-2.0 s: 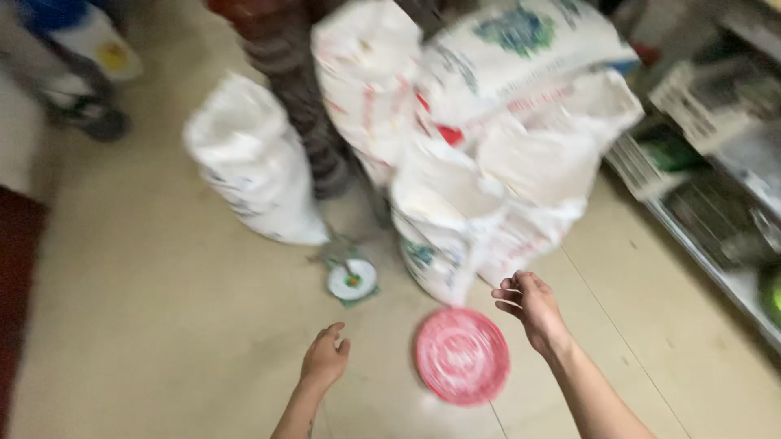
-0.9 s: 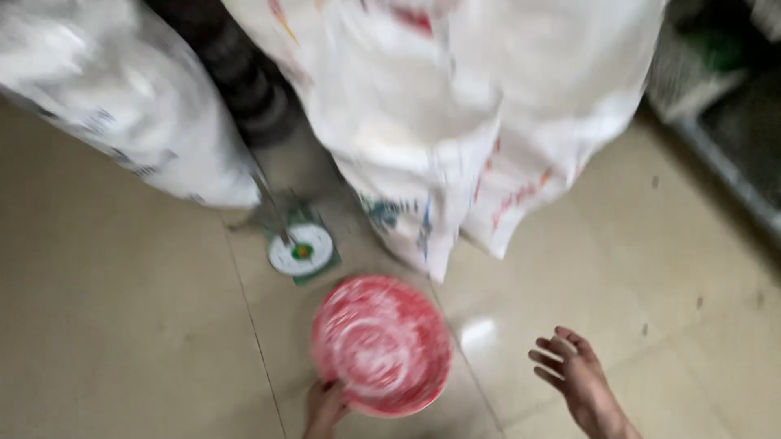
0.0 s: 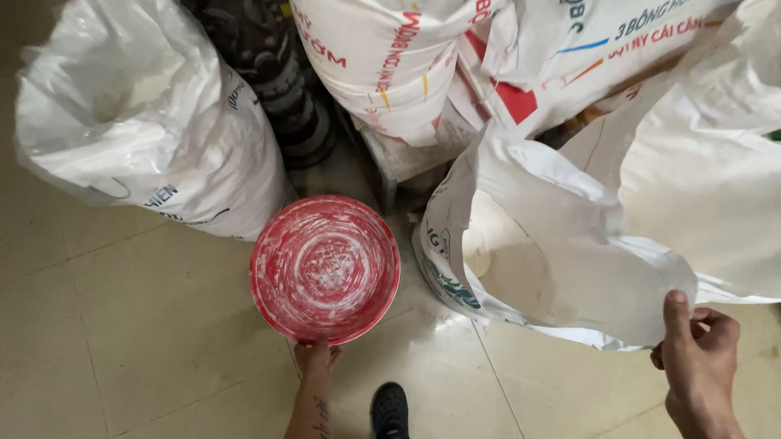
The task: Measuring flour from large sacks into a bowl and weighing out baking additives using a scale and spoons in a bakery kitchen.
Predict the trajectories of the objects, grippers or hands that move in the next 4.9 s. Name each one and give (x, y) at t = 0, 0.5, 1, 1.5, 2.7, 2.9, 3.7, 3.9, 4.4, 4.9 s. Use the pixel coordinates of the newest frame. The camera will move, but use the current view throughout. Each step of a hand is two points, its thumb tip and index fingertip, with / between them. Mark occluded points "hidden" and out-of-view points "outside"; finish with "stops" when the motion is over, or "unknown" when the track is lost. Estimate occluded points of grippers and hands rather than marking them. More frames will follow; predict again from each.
white scoop bowl: (473, 252) (473, 252) (456, 241) (473, 245) (503, 238) (500, 242) (493, 262) (496, 263) (524, 253) (532, 244)
left hand: (325, 336)/(316, 337) (311, 307)/(301, 298) (464, 230)/(448, 241) (479, 232)/(448, 233) (504, 266)/(518, 243) (484, 261)/(506, 229) (506, 275)/(499, 270) (497, 275)/(500, 264) (487, 256)/(486, 238) (470, 260)/(475, 248)
right hand: (678, 296)/(691, 317) (674, 292)/(690, 311) (630, 267)/(665, 260) (661, 239)/(668, 252) (667, 241)/(680, 257) (662, 255)/(689, 269) (646, 276)/(651, 319) (644, 276)/(645, 319) (671, 322)/(664, 336) (603, 388)/(590, 342)

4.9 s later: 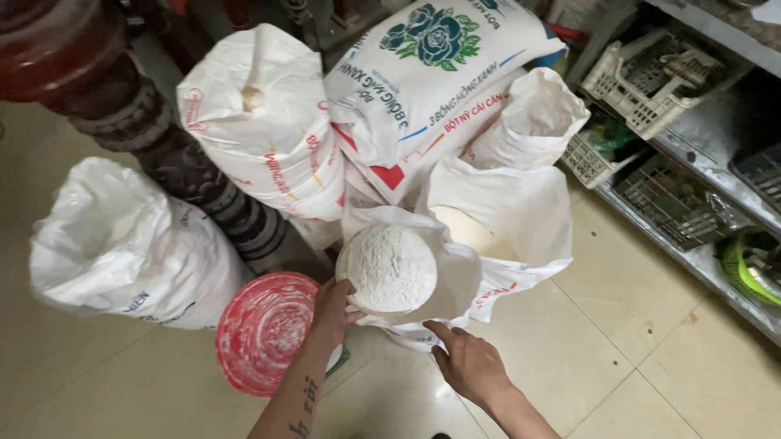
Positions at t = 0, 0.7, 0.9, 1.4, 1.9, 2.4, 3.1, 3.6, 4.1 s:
white scoop bowl: (387, 270) (236, 329) (249, 339) (256, 321) (222, 317) (363, 248) (394, 282) (394, 286) (409, 293)
left hand: (350, 291)/(356, 282) (197, 356)/(206, 348) (222, 356)/(220, 343) (268, 334)/(243, 304) (212, 317)/(174, 316) (359, 249)/(316, 237) (390, 278)/(405, 266) (402, 295)/(390, 265) (413, 294)/(411, 284)
right hand: (439, 351)/(430, 324) (355, 386)/(356, 366) (369, 384)/(375, 363) (397, 391)/(405, 372) (449, 368)/(453, 372) (483, 302)/(486, 314) (475, 282)/(476, 303) (478, 283)/(481, 300) (482, 282)/(485, 300)

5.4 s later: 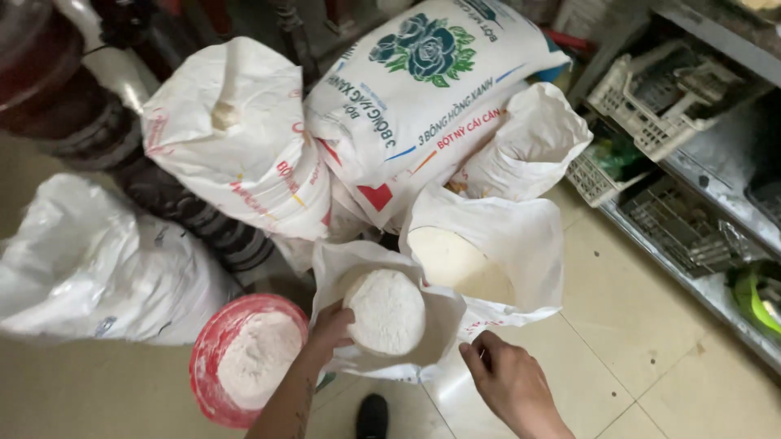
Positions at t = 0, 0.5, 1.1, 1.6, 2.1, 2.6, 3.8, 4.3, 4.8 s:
white scoop bowl: (384, 312) (358, 307) (209, 357) (213, 372) (216, 355) (223, 357) (300, 310) (374, 303) (387, 308)
left hand: (350, 319)/(354, 301) (315, 331)/(323, 317) (161, 388)/(171, 382) (207, 379)/(185, 370) (229, 363)/(200, 339) (233, 370)/(207, 341) (268, 324)/(268, 315) (395, 314)/(370, 287) (401, 332)/(406, 295)
right hand: (467, 348)/(477, 365) (433, 387)/(444, 401) outside outside outside outside (474, 399)/(475, 411) (456, 324)/(480, 335) (463, 325)/(467, 342)

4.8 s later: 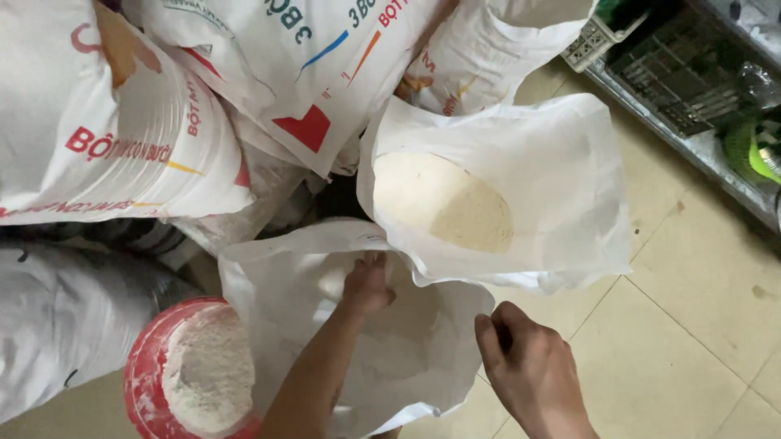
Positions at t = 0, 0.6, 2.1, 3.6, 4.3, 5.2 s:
white scoop bowl: (360, 271) (394, 305) outside outside (441, 190) (428, 220)
left hand: (384, 295)/(379, 249) (395, 296)/(388, 286) outside outside (456, 202)/(377, 186) (417, 207)/(417, 188)
right hand: (484, 325)/(493, 345) (479, 328)/(489, 349) outside outside (664, 222)/(655, 245) (570, 204)/(595, 226)

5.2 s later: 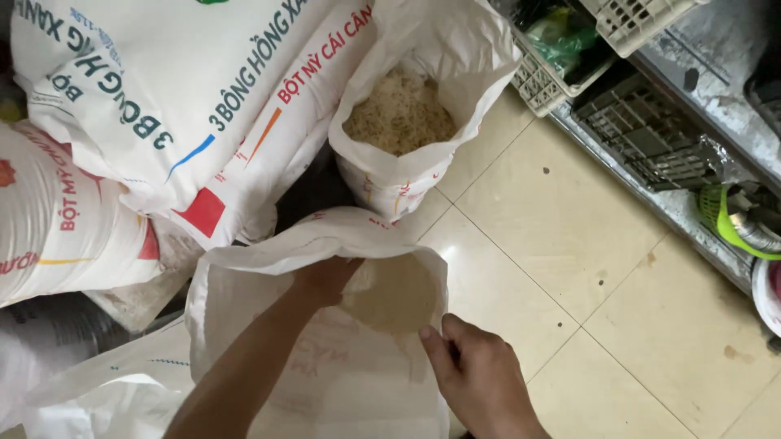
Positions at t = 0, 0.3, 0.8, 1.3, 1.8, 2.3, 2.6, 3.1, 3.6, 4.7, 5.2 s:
white scoop bowl: (356, 280) (347, 274) (365, 276) (389, 288) (390, 301) (348, 298) (337, 319) outside outside outside outside
left hand: (345, 267)/(348, 245) (347, 278)/(344, 244) (380, 283)/(357, 267) (380, 286)/(374, 264) (372, 289)/(380, 271) (306, 319)/(308, 284) (291, 364)/(285, 325) outside outside outside outside
right hand: (431, 337)/(452, 367) (435, 332)/(455, 360) (438, 331)/(464, 355) (442, 332)/(463, 359) (438, 347)/(451, 364) outside outside outside outside outside outside

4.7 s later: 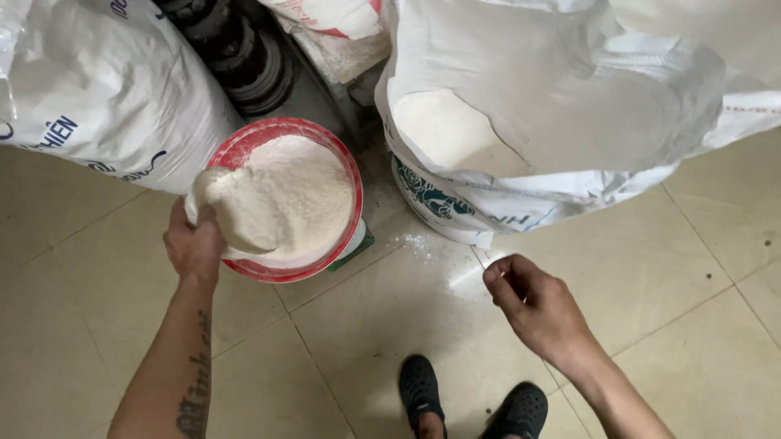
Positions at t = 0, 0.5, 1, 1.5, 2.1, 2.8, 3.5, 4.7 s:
white scoop bowl: (234, 212) (213, 200) (217, 187) (235, 178) (233, 181) (274, 107) (609, 52) (606, 81)
left hand: (201, 209)/(178, 201) (176, 196)/(148, 185) (202, 181)/(162, 157) (252, 161)/(202, 143) (256, 199)/(213, 153) (159, 139)/(209, 138) (628, 24)/(561, 45) (596, 56)/(568, 67)
right hand: (488, 276)/(487, 287) (495, 253)/(493, 261) (487, 258)/(485, 265) (489, 260)/(486, 265) (503, 265)/(498, 270) outside outside outside

